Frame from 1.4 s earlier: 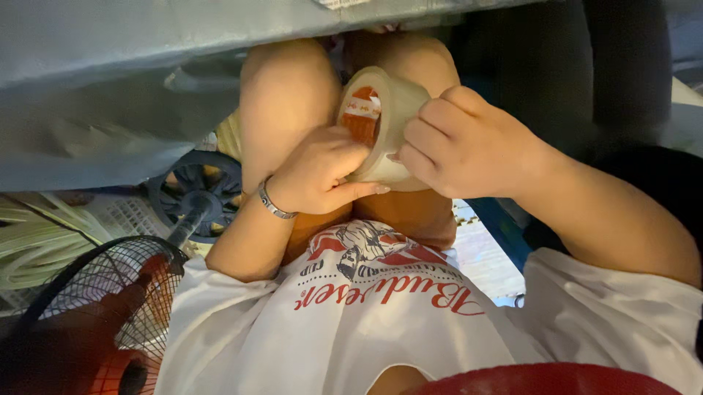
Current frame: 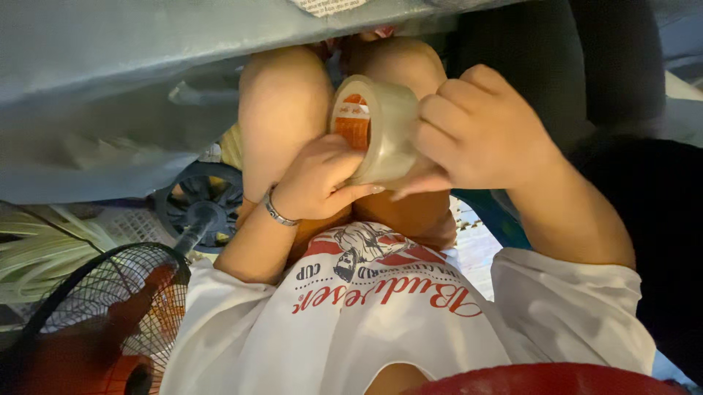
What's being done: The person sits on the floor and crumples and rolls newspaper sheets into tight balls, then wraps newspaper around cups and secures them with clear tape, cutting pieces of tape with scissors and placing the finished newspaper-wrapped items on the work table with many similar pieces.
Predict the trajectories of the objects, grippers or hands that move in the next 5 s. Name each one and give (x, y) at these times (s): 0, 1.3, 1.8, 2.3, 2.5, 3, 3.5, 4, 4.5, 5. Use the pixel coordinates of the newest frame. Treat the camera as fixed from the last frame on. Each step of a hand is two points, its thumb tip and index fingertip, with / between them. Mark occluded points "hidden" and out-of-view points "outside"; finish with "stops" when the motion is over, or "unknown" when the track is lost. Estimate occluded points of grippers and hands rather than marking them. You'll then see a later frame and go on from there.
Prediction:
roll of clear tape: (373, 132) (379, 153) (359, 145) (355, 125) (361, 121) (376, 118) (355, 119) (365, 129) stops
black-handled scissors: hidden hidden hidden hidden hidden (631, 2) (423, 171) (379, 170) (485, 120) (474, 100)
left hand: (377, 192)/(371, 171) (393, 165)/(386, 153) (357, 130)/(352, 126) (342, 86)/(329, 86) (360, 79)/(346, 77) (398, 47)/(387, 46) (378, 47)/(368, 43) (391, 87)/(384, 73) (381, 94)/(366, 89) (382, 96)/(362, 91)
right hand: (404, 182)/(429, 130) (385, 172)/(399, 145) unknown

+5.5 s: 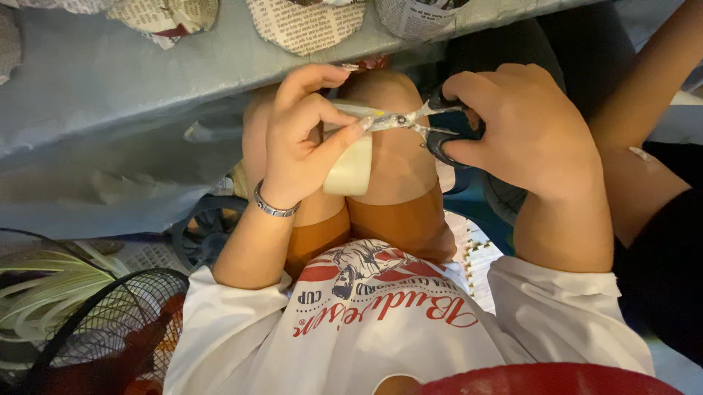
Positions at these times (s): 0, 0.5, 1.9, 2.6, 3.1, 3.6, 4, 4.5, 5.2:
roll of clear tape: (347, 154) (345, 154) (358, 171) (374, 198) stops
black-handled scissors: (409, 120) (428, 118) (527, 10) outside stops
strip of clear tape: hidden hidden hidden (353, 116) (387, 128) (401, 122) (417, 126) (543, 25) outside
tall newspaper-wrapped cup with bold headline: (421, 15) (421, 15) (421, 15) (421, 15) (421, 15) (421, 15) (421, 15) outside outside
left hand: (363, 127)/(350, 123) (359, 127)/(348, 120) (331, 131)/(345, 114) (352, 114)/(345, 103) (399, 139)/(359, 121) (411, 193)/(377, 113) (410, 176)/(397, 100) outside outside
right hand: (450, 149)/(450, 98) (471, 152)/(468, 93) (535, 38)/(561, 12) outside (408, 145)/(431, 109) (382, 165)/(423, 94) (457, 124)/(462, 118) outside outside

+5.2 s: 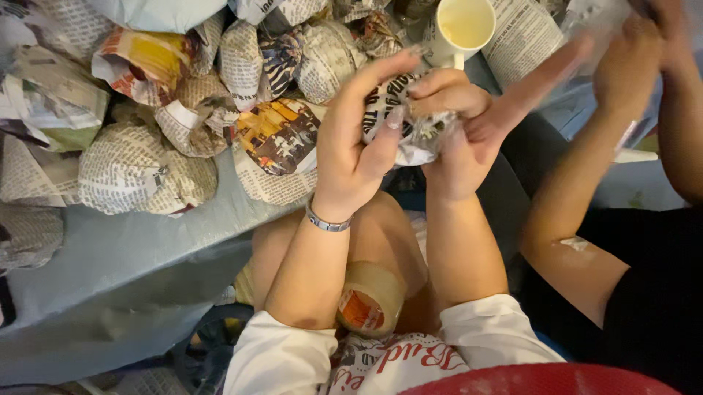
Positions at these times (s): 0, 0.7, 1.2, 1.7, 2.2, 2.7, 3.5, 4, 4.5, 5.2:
strip of clear tape: (588, 42) (516, 186) (463, 170) (477, 166) (448, 155) (442, 150) (456, 147) hidden hidden hidden
tall newspaper-wrapped cup with bold headline: (404, 121) (409, 124) (420, 139) (425, 139) (429, 150) (428, 147) (436, 154) (435, 153) (434, 145) (425, 137)
left hand: (398, 116)/(393, 65) (416, 114)/(416, 89) (412, 121)/(428, 108) (438, 144)/(422, 111) (442, 167)/(424, 121) (425, 171)/(421, 117) (436, 144)/(424, 131) (432, 142)/(422, 131) (430, 144)/(425, 130) (456, 137)/(420, 129)
right hand: (443, 120)/(557, 46) (416, 166)/(537, 188) (461, 220)/(498, 169) (498, 163)/(498, 163) (468, 146)/(479, 155) (446, 150)/(468, 167) (475, 155)/(474, 185) (471, 155)/(476, 182) (459, 145)/(465, 141) (462, 134)/(465, 112)

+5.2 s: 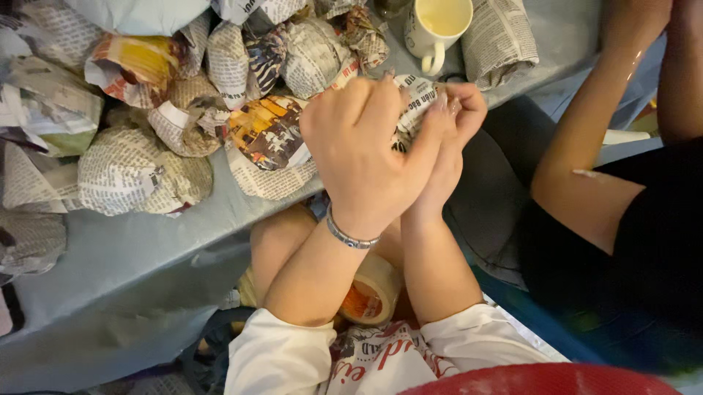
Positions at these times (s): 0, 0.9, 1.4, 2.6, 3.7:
tall newspaper-wrapped cup with bold headline: (409, 110) (405, 104) (354, 141) (282, 68) outside
left hand: (438, 108)/(404, 103) (440, 109)/(405, 39) (445, 117)/(432, 102) (255, 179)/(191, 158) outside
right hand: (448, 111)/(449, 90) (394, 141)/(401, 94) (367, 155)/(383, 107) (345, 112)/(352, 34) outside

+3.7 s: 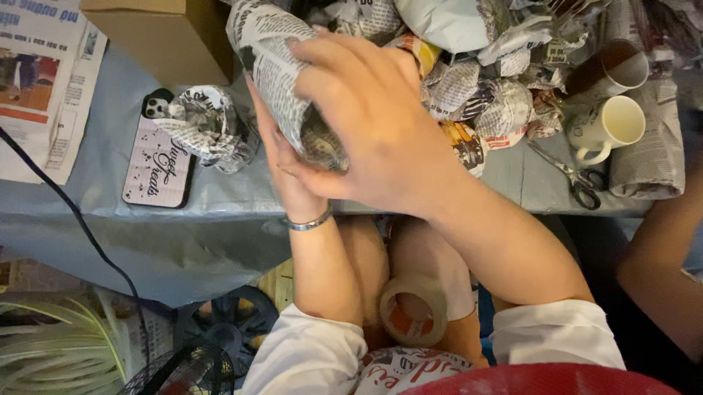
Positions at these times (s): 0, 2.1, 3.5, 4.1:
tall newspaper-wrapped cup with bold headline: (288, 82) (248, 69) stops
loose crumpled newspaper sheet: hidden hidden (436, 164) (404, 86)
left hand: (274, 134)/(257, 81) (352, 160)/(338, 136) (365, 153)/(368, 134) (364, 167)/(345, 137)

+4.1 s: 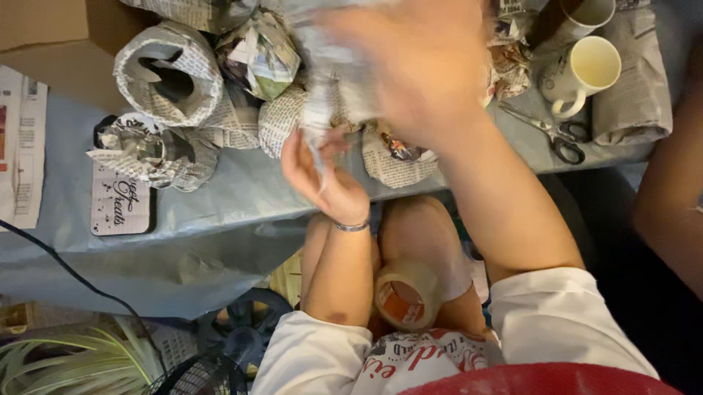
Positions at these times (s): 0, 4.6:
loose crumpled newspaper sheet: (335, 66) outside
left hand: (318, 158)/(295, 130) (398, 121)/(411, 111)
right hand: (400, 56)/(383, 38) outside

